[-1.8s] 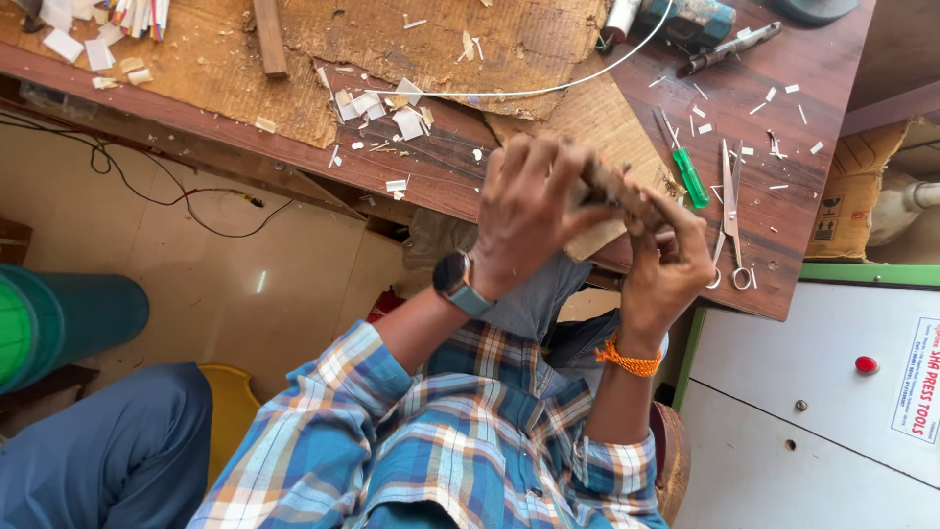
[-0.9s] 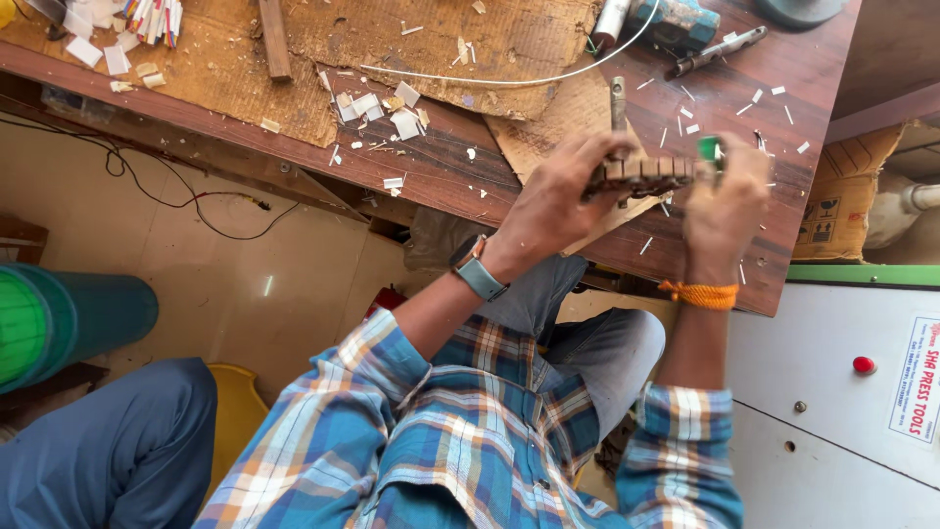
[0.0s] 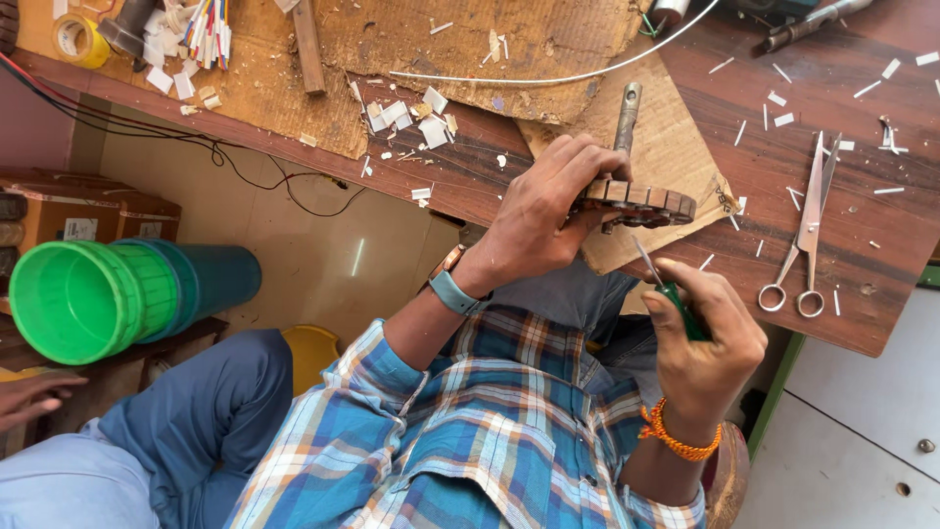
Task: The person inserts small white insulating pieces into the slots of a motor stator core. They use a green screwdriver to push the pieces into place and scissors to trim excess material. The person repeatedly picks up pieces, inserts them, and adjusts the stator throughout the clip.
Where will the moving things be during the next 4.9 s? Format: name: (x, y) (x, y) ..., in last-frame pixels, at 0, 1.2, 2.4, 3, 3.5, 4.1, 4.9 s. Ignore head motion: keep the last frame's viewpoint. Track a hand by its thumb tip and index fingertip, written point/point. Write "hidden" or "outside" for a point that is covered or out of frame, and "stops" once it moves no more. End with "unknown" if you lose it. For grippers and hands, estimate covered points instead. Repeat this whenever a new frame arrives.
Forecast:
green-handled screwdriver: (670, 294) (663, 277) (740, 286) (841, 349) (817, 374) (772, 288) (778, 206)
left hand: (600, 217)/(623, 168) (602, 220)/(610, 175) (642, 201)/(644, 153) (625, 212)/(640, 160) (624, 214)/(640, 170) (619, 225)/(653, 171) (627, 232)/(666, 167)
right hand: (645, 283)/(668, 261) (653, 266)/(670, 251) (767, 273)/(757, 250) (823, 355)/(799, 316) (791, 377)/(774, 322) (728, 280)/(748, 243) (743, 218)/(932, 143)

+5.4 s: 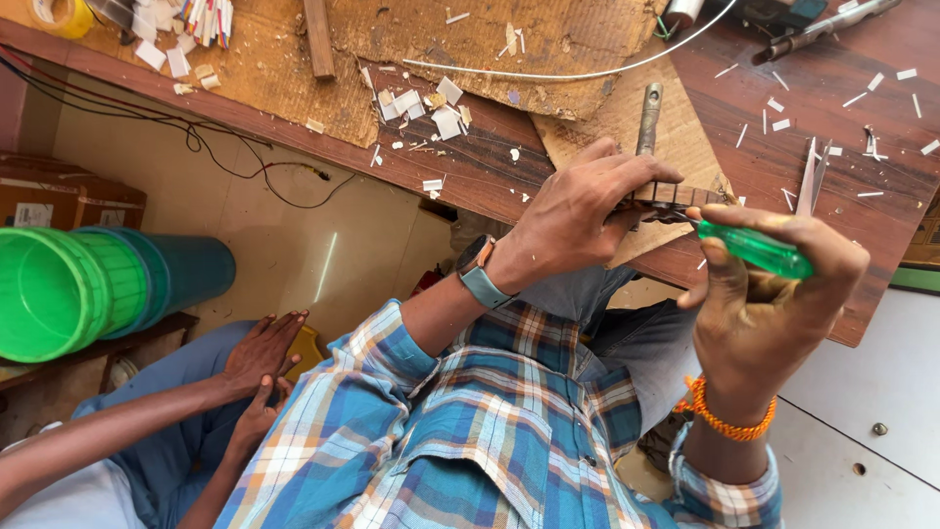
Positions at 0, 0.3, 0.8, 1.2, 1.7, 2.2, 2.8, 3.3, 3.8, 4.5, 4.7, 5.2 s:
round slotted motor stator core with shaft: (664, 198) (677, 200) (650, 194) (637, 191) (623, 190) (614, 189) (614, 189) (617, 189) (620, 181) stops
green-handled screwdriver: (739, 241) (745, 260) (786, 260) (754, 279) (738, 258) (670, 249) (703, 277) (706, 269) (699, 276) (725, 231) (728, 227) (746, 229)
left hand: (638, 213)/(678, 169) (645, 214)/(678, 176) (632, 213)/(662, 174) (622, 210)/(659, 174) (618, 211)/(647, 172) (604, 206)/(642, 167) (613, 206)/(642, 167) (616, 208)/(646, 167) (612, 202)/(644, 161) (616, 195)/(638, 154) (613, 193)/(637, 152) (618, 200)/(643, 158)
right hand: (710, 234)/(782, 229) (715, 238)/(772, 244) (756, 243)/(826, 238) (720, 260)/(776, 270) (718, 255)/(756, 256) (677, 249)/(702, 245) (677, 268)/(719, 278) (684, 260)/(720, 258) (666, 262)/(710, 277) (708, 223)/(743, 216) (712, 220)/(744, 213) (724, 215)/(758, 211)

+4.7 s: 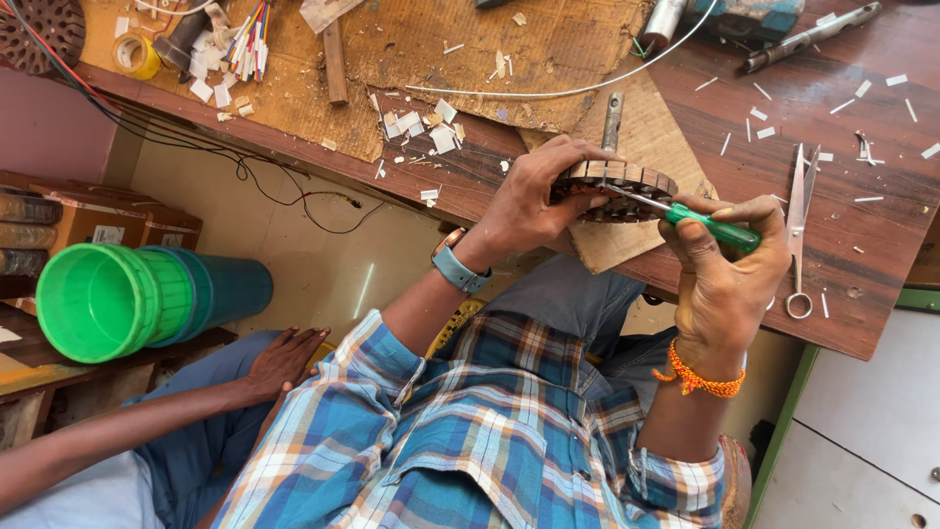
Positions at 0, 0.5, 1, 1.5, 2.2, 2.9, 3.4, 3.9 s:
round slotted motor stator core with shaft: (615, 191) (619, 193) (621, 195) (617, 199) (615, 196) (621, 199) (617, 178) (616, 172)
green-handled screwdriver: (695, 222) (708, 221) (751, 233) (753, 254) (772, 181) (728, 182) stops
left hand: (597, 199)/(615, 158) (602, 206)/(621, 164) (607, 207)/(625, 162) (609, 209)/(624, 171) (594, 208)/(621, 166) (601, 201)/(636, 142) (620, 167)/(657, 96) (461, 66)/(458, 27)
right hand: (689, 220)/(724, 215) (698, 214)/(734, 210) (742, 230)/(786, 211) (735, 237)/(790, 237) (763, 176)/(778, 174) (753, 155)/(764, 148) (765, 155)/(774, 151) (794, 193)/(801, 183)

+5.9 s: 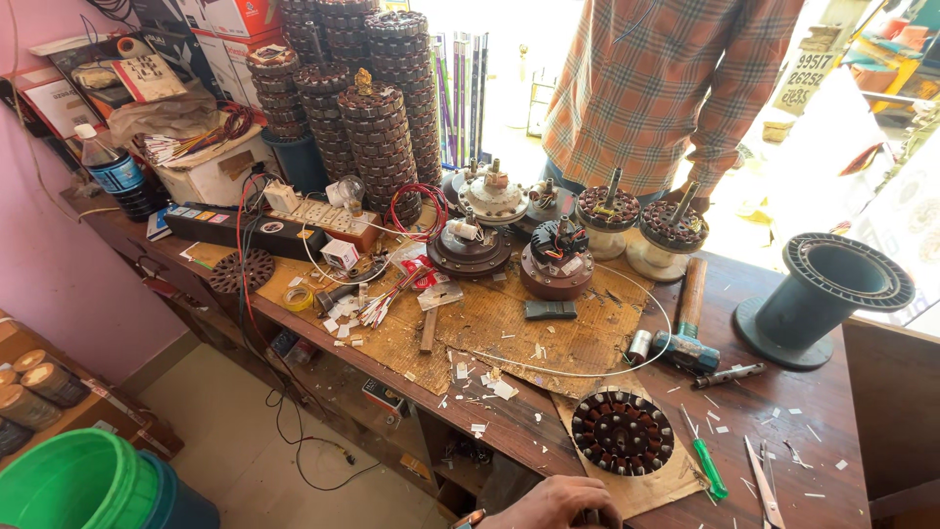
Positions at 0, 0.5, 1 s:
left hand: outside/(605, 526) (610, 519)/(611, 517) (602, 494)/(603, 485)

